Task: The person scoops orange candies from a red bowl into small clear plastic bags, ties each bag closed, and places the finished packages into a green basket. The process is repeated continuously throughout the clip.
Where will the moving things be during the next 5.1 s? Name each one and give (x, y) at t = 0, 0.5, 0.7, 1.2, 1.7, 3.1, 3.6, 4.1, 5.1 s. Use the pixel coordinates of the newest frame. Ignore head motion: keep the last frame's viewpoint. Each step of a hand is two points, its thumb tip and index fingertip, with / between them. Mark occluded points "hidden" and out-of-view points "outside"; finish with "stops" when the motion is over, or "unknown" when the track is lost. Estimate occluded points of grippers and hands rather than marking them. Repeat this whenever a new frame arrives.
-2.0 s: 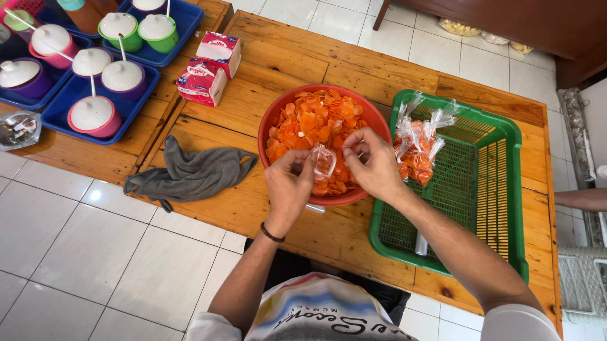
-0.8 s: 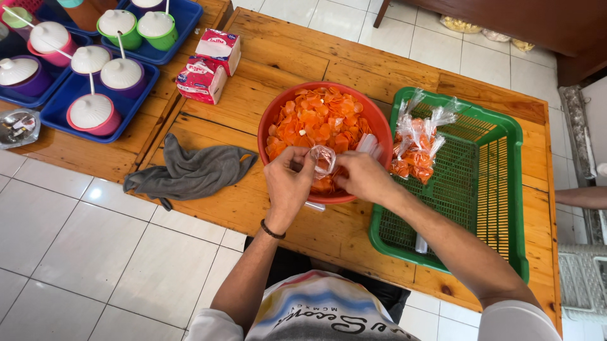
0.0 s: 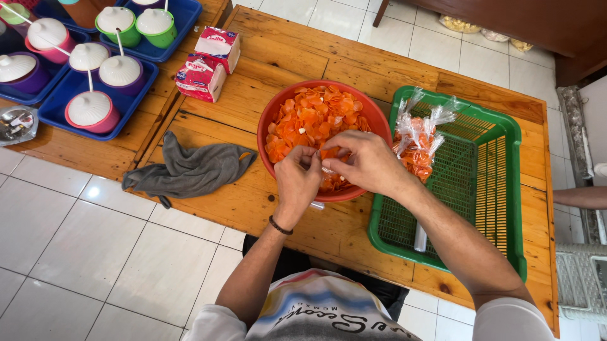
clear plastic bag of orange candies: (325, 165) (327, 161) (326, 160) (325, 161) (327, 162) (324, 164) (329, 161) (343, 154) (346, 165)
left hand: (316, 154)/(320, 157) (314, 155)/(317, 157) (312, 156)/(315, 158) (311, 157)/(314, 159) (314, 156)/(316, 158) (313, 156)/(315, 157) (320, 149)/(323, 153) (330, 149)/(337, 138) (337, 159)/(338, 157)
right hand: (326, 162)/(323, 149) (333, 148)/(334, 141) (336, 165)/(328, 139) (342, 151)/(337, 142) (336, 151)/(329, 139) (329, 159)/(319, 149) (336, 152)/(330, 149) (343, 141)/(351, 120) (359, 136)/(363, 145)

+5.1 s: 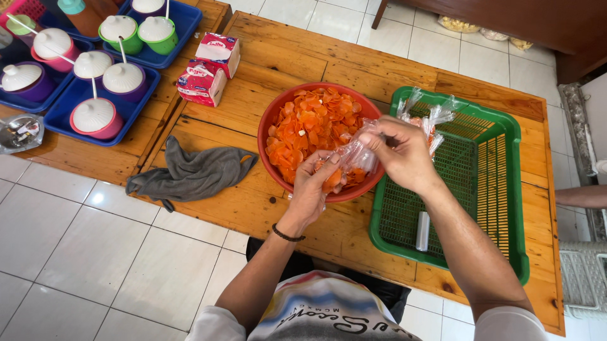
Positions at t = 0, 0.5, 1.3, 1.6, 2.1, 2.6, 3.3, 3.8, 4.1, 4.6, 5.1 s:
clear plastic bag of orange candies: (345, 165) (362, 167) (378, 156) (368, 164) (364, 165) (369, 142) (371, 160) (362, 166) (369, 160) (374, 161) (384, 161)
left hand: (337, 159)/(338, 158) (371, 180)/(365, 179) (361, 170)/(359, 169) (357, 169)/(360, 168) (351, 160)/(352, 158) (349, 145)/(345, 141) (354, 156)/(355, 156) (353, 156)/(355, 155) (357, 154)/(355, 147) (367, 154)/(362, 145) (374, 162)/(372, 158)
right hand: (357, 136)/(361, 145) (346, 166)/(347, 169) (370, 164)/(351, 158) (366, 176)/(374, 182) (375, 148)/(368, 147) (353, 174)/(353, 173) (366, 143)/(359, 147) (362, 163)/(362, 161) (361, 155)/(355, 149) (367, 146)/(363, 149) (385, 123)/(384, 126)

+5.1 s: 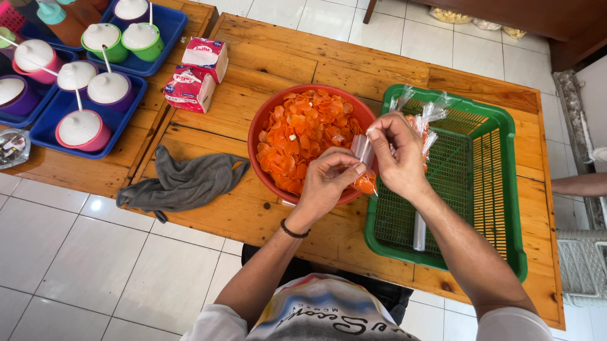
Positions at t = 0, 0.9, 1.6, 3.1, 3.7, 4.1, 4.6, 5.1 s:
clear plastic bag of orange candies: (367, 177) (408, 128) (400, 137) stops
small clear plastic bag: hidden hidden (356, 155) (344, 179) (346, 173) (343, 167) (341, 164) (347, 154)
left hand: (364, 168)/(361, 163) (342, 159)/(345, 155) (335, 158)/(337, 153) (336, 152)/(343, 160) (333, 152)/(337, 171) (339, 150)/(335, 134) (347, 155)/(345, 155) (345, 158)/(336, 150)
right hand: (373, 128)/(372, 131) (404, 143)/(415, 129) (368, 163)/(365, 163) (349, 156)/(356, 170) (349, 156)/(352, 163) (352, 160)/(356, 156) (344, 165)/(349, 160) (352, 154)/(357, 148)

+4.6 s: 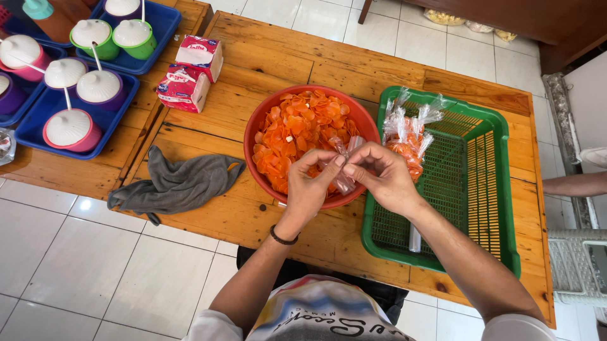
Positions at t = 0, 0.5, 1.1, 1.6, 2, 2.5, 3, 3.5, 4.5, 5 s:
small clear plastic bag: (340, 168) (346, 158) (347, 162) (347, 158) (341, 159) (338, 159) (328, 162) (314, 157) (319, 161) (320, 158)
left hand: (346, 159)/(344, 158) (344, 162)/(335, 153) (337, 160)/(334, 158) (335, 161)/(342, 165) (333, 159)/(326, 149) (330, 161)/(325, 157) (321, 163)/(321, 160) (303, 158)/(303, 154) (309, 163)/(310, 158) (307, 159)/(308, 152)
right hand: (343, 169)/(348, 163) (352, 157)/(356, 152) (353, 166)/(358, 141) (345, 166)/(355, 150) (346, 164)/(350, 157) (354, 163)/(344, 168) (337, 162)/(344, 154) (330, 188)/(325, 175) (330, 155)/(327, 146) (323, 188)/(319, 172)

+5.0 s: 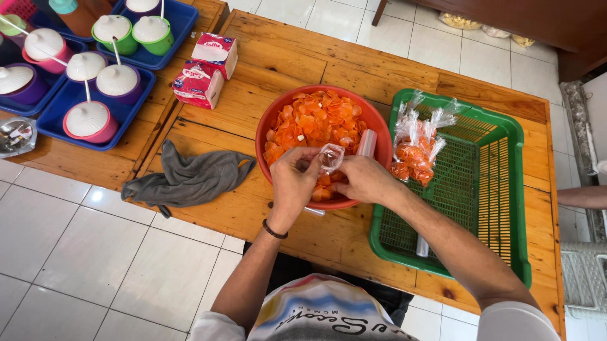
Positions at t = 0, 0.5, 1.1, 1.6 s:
right hand: (333, 187)/(329, 171) (355, 156)/(348, 148) (335, 197)/(331, 168) (352, 164)/(344, 155)

